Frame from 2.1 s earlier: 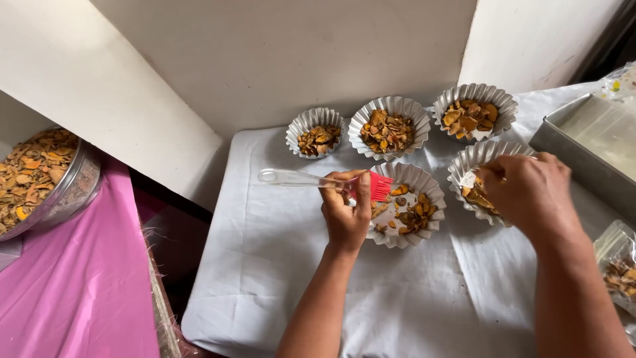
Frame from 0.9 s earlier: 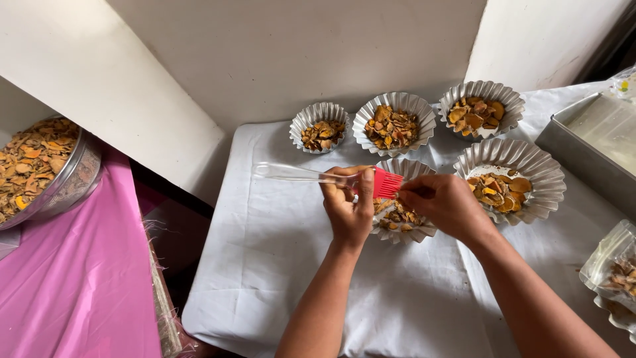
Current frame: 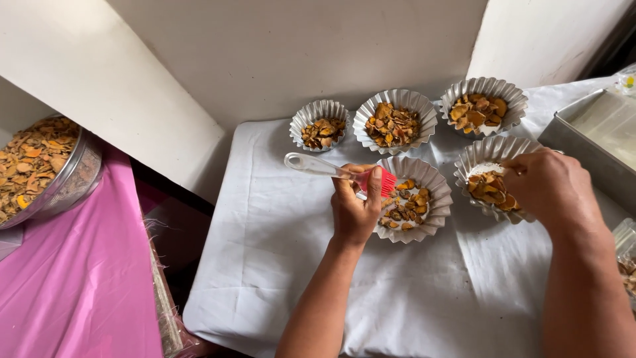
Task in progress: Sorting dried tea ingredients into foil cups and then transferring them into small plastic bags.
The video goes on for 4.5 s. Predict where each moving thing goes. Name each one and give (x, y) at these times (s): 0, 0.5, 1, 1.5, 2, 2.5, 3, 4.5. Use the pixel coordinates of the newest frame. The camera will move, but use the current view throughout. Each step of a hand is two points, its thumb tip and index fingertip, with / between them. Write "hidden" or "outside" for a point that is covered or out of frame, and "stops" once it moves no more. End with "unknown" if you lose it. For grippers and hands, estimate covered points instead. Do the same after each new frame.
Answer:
red silicone brush with clear handle: (343, 174) (341, 172) (339, 172) (335, 173) (336, 173) (336, 172) (336, 172) (325, 171)
bunch of dried tea pieces: (405, 206) (394, 208) (403, 185) (454, 162) (502, 188) stops
left hand: (378, 176)/(365, 169) (378, 171)/(361, 170) (370, 167)/(354, 170) (367, 170)/(356, 169) (371, 168)/(354, 168) (371, 168)/(355, 169) (366, 167)/(350, 169) (361, 165)/(345, 166)
right hand: (516, 174)/(506, 175) (414, 217)/(412, 211) (401, 183)/(400, 178) (454, 165)/(455, 153) (406, 205)/(406, 182) (413, 204)/(419, 203) (413, 179)/(409, 178) (416, 219)/(419, 212)

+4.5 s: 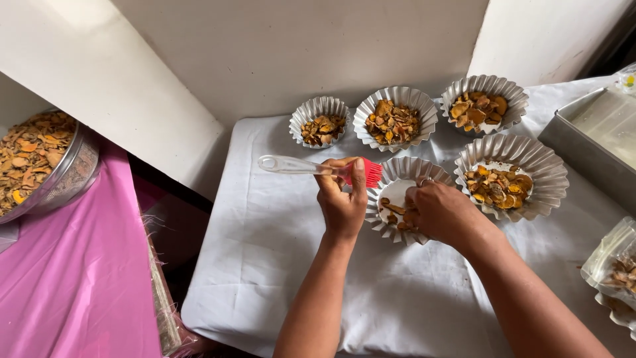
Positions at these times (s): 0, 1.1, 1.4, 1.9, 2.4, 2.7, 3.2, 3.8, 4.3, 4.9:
red silicone brush with clear handle: (324, 169) (341, 176) (343, 175) (337, 175) (337, 176) (339, 185) (341, 175) (335, 172) stops
left hand: (360, 163)/(344, 165) (378, 176)/(365, 171) (378, 175)/(364, 171) (374, 170)/(357, 170) (384, 173)/(360, 172) (382, 175)/(359, 177) (379, 173)/(362, 169) (374, 168)/(354, 167) stops
right hand: (414, 218)/(417, 211) (455, 157)/(452, 151) (491, 162)/(485, 179) (401, 231)/(393, 211) (406, 185)/(403, 183) (411, 173)/(411, 173) (502, 171)/(516, 189) (407, 222)/(414, 221) (404, 211)/(400, 207) (403, 225)/(402, 201)

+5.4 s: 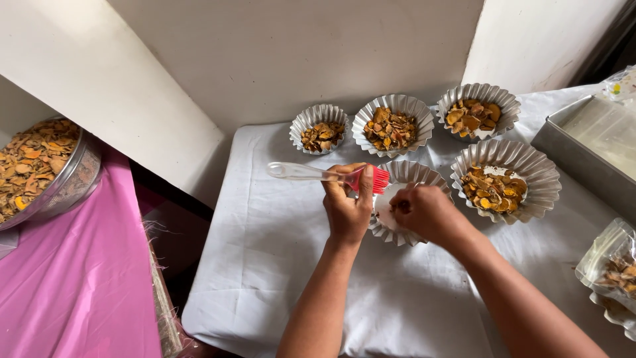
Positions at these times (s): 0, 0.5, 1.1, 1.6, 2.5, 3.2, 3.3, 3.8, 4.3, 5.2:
red silicone brush with clear handle: (332, 176) (331, 181) (337, 174) (329, 171) (329, 171) (330, 170) (331, 170) (321, 169) (328, 171) (331, 105)
left hand: (369, 171)/(349, 171) (376, 172)/(352, 174) (373, 174)/(357, 174) (369, 167)/(347, 169) (368, 168)/(347, 169) (365, 169)/(348, 168) (366, 170)/(349, 169) (363, 162)/(343, 167) (366, 166)/(344, 169) (324, 125)/(326, 115)
right hand: (394, 212)/(396, 207) (413, 179)/(408, 172) (501, 170)/(485, 163) (411, 221)/(401, 214) (395, 215)/(398, 215) (488, 173)/(480, 169) (471, 169)/(468, 163) (394, 217)/(395, 220) (408, 172)/(407, 170) (416, 203)/(418, 186)

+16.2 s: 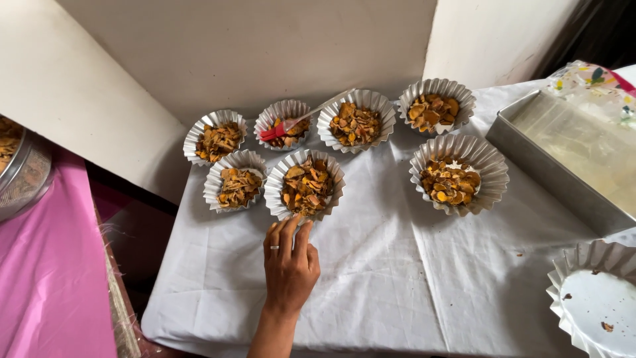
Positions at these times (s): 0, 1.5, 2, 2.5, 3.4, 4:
empty clear plastic bag: hidden hidden hidden outside (413, 189) (420, 190)
left hand: (300, 240)/(309, 223) (299, 222)/(286, 208) (315, 215)/(305, 201) (392, 200)/(372, 165) (402, 209)/(379, 169) (406, 220)/(404, 198)

